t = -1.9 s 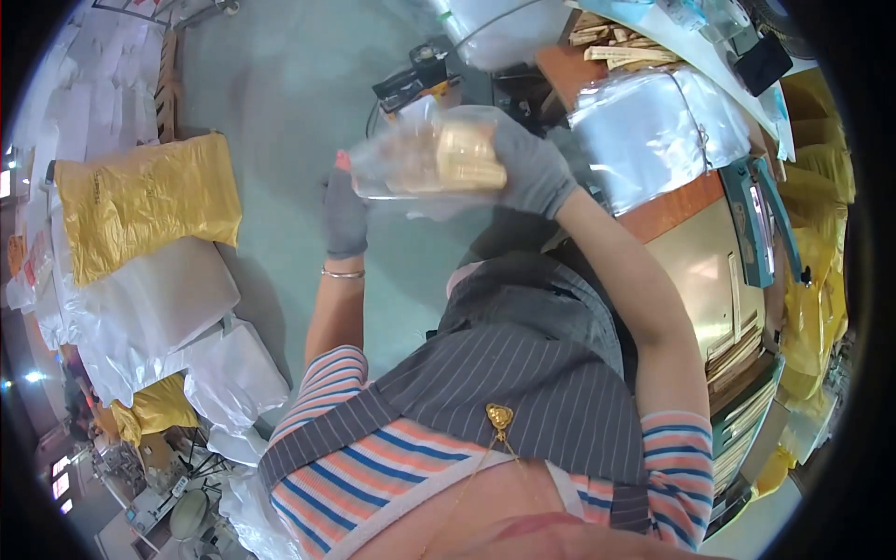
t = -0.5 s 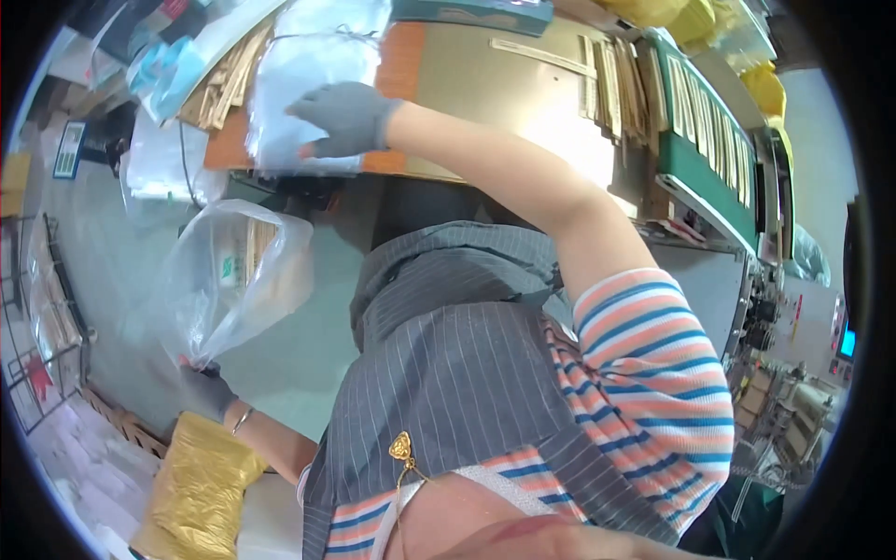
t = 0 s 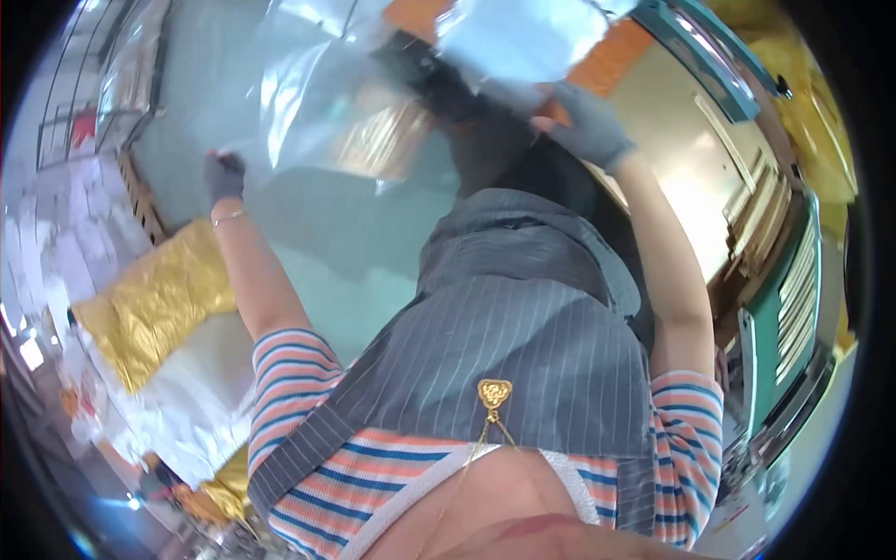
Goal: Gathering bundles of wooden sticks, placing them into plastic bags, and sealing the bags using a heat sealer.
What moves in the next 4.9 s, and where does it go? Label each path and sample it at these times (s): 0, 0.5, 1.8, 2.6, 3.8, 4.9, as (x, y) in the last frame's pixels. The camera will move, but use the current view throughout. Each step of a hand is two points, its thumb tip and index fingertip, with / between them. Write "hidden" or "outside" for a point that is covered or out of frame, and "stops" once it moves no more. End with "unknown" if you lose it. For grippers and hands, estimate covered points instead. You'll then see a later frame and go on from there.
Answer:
sealed packet of wooden sticks: (381, 137) (423, 124) stops
bundle of paper-wrapped sticks: (756, 217) (756, 217) (743, 197) (779, 199) (666, 229) (669, 277)
left hand: (216, 146)/(226, 154) (242, 101)/(243, 96) (741, 153)/(716, 138) (732, 204)/(755, 152) (518, 6)/(521, 15) (736, 229)/(723, 211)
right hand: (541, 123)/(542, 90) (704, 126)/(724, 116) (768, 199)/(762, 219) (750, 212)/(783, 178) (691, 154)/(667, 122) (729, 203)/(712, 170)

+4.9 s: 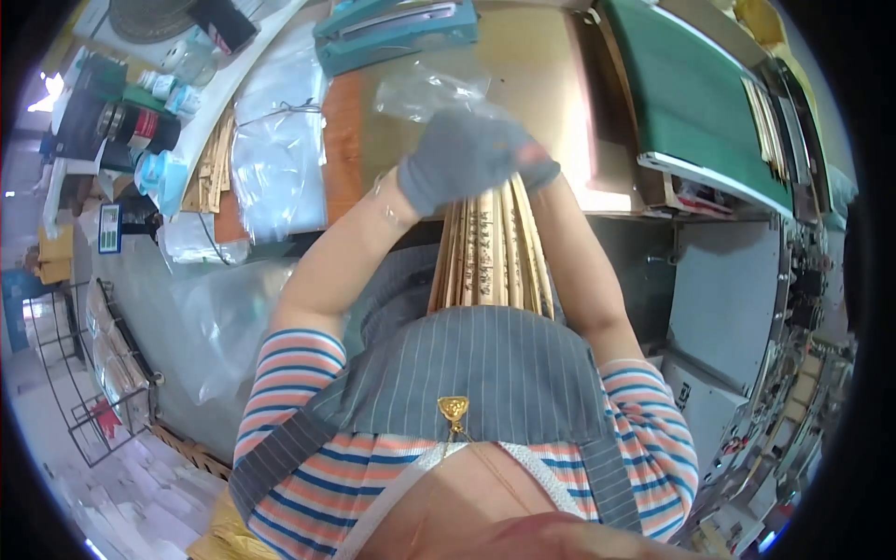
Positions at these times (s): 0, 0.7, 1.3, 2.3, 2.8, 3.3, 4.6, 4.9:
bundle of paper-wrapped sticks: (490, 245) (471, 54) (414, 79) (428, 88) (417, 87) (417, 111) (390, 111) (390, 111)
small clear plastic bag: (434, 95) (471, 61) (421, 65) (425, 83) (415, 81) (417, 103) (390, 111) (390, 111)
small clear plastic bag: hidden hidden hidden hidden hidden hidden (408, 132) (469, 154)
left hand: (511, 133)/(495, 131) (396, 44)/(392, 38) outside (398, 57)/(404, 63) (393, 60)/(397, 63) (424, 154)/(410, 132) (422, 173)/(417, 177) (441, 148)/(451, 150)
right hand: (499, 116)/(472, 107) (530, 34)/(542, 32) (466, 19)/(493, 24) outside outside (432, 155)/(437, 123) (415, 182)/(416, 175) (492, 131)/(496, 122)

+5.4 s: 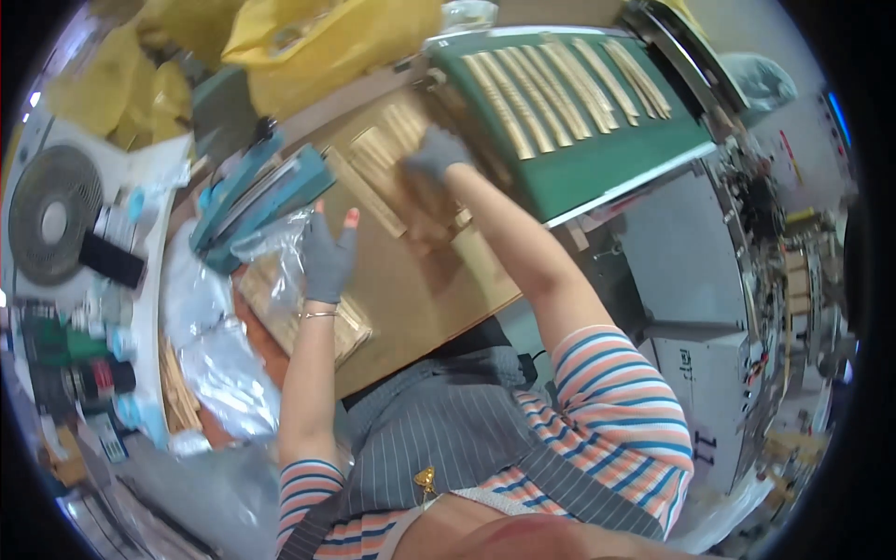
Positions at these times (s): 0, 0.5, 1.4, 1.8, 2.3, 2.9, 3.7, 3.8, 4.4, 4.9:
bundle of paper-wrapped sticks: (399, 161) (398, 174) (376, 214) (376, 337) (333, 310) (383, 303) (519, 464) (496, 463) (485, 432) (502, 341)
small clear plastic bag: (280, 252) (299, 237) (321, 254) (324, 335) (285, 236) (310, 243) (315, 275) (329, 282) (407, 339) (406, 230)
left hand: (347, 218)/(319, 205) (377, 215)/(336, 196) (335, 177)/(357, 181) (419, 351)/(409, 304) (391, 296)/(364, 227) (418, 305)/(367, 208) (290, 282)/(315, 264) (362, 319)/(371, 272) (410, 367)/(396, 375) (306, 241)/(309, 246)
right hand: (399, 154)/(430, 131) (601, 85)/(642, 85) (366, 175)/(393, 163) (420, 316)/(402, 308) (390, 280)/(375, 188) (418, 275)/(418, 161) (364, 350)/(313, 295) (356, 328)/(324, 302) (432, 341)/(444, 332) (439, 194)/(437, 181)

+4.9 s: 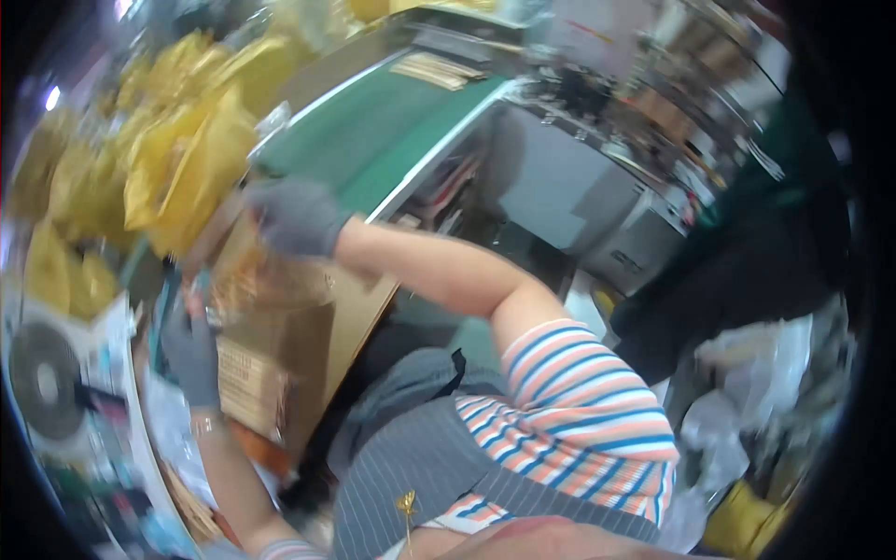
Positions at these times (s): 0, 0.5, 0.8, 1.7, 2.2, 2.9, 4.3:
bundle of paper-wrapped sticks: (252, 389) (252, 389) (252, 389) (252, 389) (252, 389) (303, 432) outside
small clear plastic bag: (252, 389) (252, 389) (252, 389) (252, 389) (252, 389) (303, 432) outside
teal heat sealer: (168, 308) (168, 308) (172, 313) (185, 328) (196, 330) (191, 319) (191, 319)
bundle of paper-wrapped sticks: (266, 273) (217, 297) (175, 341) (226, 349) (231, 351) (282, 431) (305, 558)
small clear plastic bag: (259, 273) (209, 290) (163, 332) (222, 347) (228, 349) (280, 432) (305, 558)
left hand: (204, 307)/(212, 314) (185, 286)/(200, 279) (108, 347)/(112, 329) (198, 329)/(204, 332) (205, 331)/(208, 334) (248, 457)/(245, 456) outside
right hand: (262, 238)/(258, 231) (221, 261)/(213, 242) (148, 291)/(170, 271) (158, 270)/(164, 258) (189, 265)/(193, 262) (285, 408)/(281, 412) outside/(209, 552)

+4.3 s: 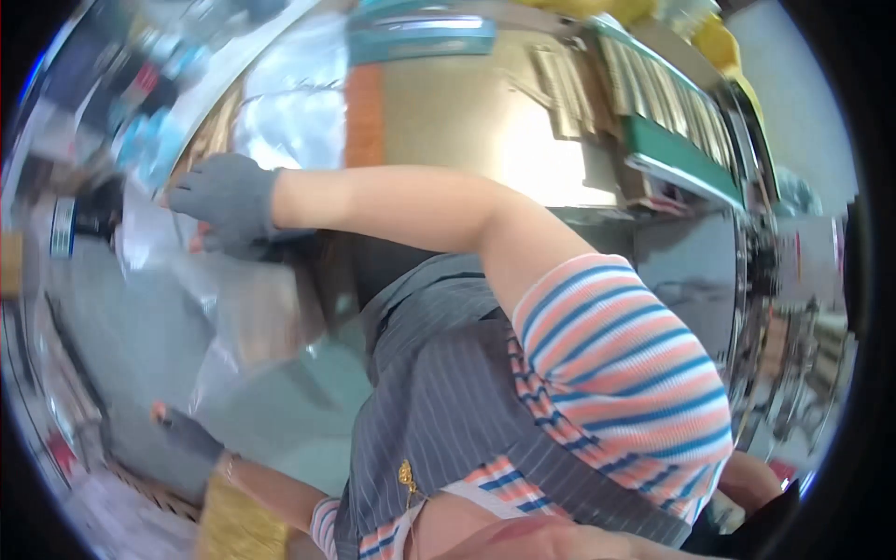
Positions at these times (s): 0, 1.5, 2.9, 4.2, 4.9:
large clear plastic bag: (238, 315) (217, 319) stops
bundle of paper-wrapped sticks: (616, 91) (616, 91) (616, 91) (543, 85) (531, 90)
small clear plastic bag: hidden (275, 186) (461, 89) (440, 84) (405, 93)
left hand: (157, 405)/(152, 403) (284, 209)/(279, 209) (513, 103)/(508, 83) (508, 78)/(485, 73) (468, 87)/(453, 79)
right hand: (198, 250)/(172, 207) (536, 176)/(537, 168) (682, 112)/(688, 127) (561, 74)/(566, 80) (562, 86)/(567, 87)

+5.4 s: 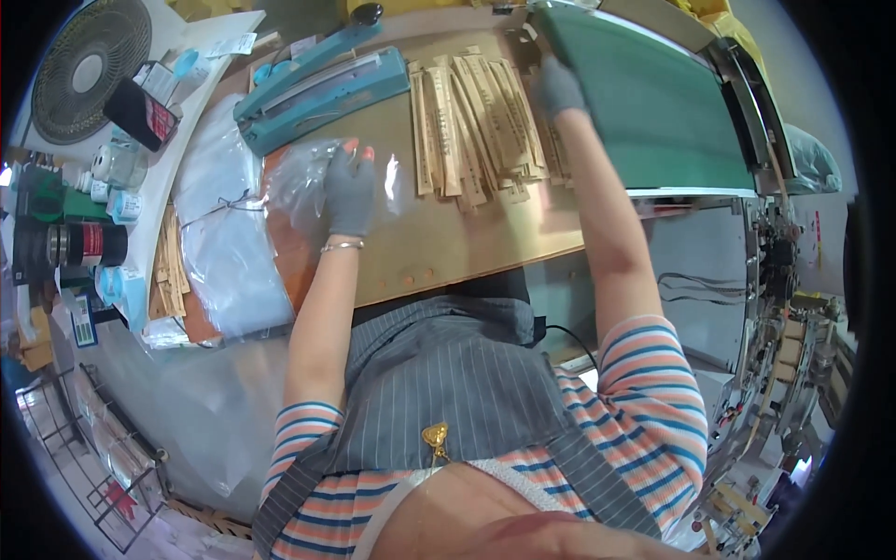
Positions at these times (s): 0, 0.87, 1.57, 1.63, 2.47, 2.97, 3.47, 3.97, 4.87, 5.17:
bundle of paper-wrapped sticks: (476, 123) (476, 123) (476, 123) (476, 123) (476, 123) (475, 125) (460, 112) (447, 211) (454, 341) (455, 315)
small clear plastic bag: (315, 179) (312, 166) (337, 156) (332, 156) (340, 149) (351, 133) (358, 102) (374, 145) (391, 203) (439, 282)
single paper-wrapped stick: hidden (557, 35) (352, 138) (353, 136) (359, 142) hidden hidden hidden hidden hidden
left hand: (367, 152)/(352, 142) (371, 140)/(360, 130) (372, 131)/(375, 144) (372, 126)/(375, 139) (356, 135)/(371, 141) (424, 113)/(412, 120) (464, 162)/(432, 99) (456, 245)/(436, 168) (452, 275)/(452, 253) (453, 350)/(425, 352)
right hand: (533, 72)/(543, 67) (510, 57)/(508, 54) (359, 13)/(380, 5) (342, 17)/(360, 13) (361, 33)/(372, 36) (516, 74)/(535, 91) (461, 146)/(453, 88) (444, 262)/(450, 143) (456, 196)/(403, 177) (483, 294)/(475, 272)

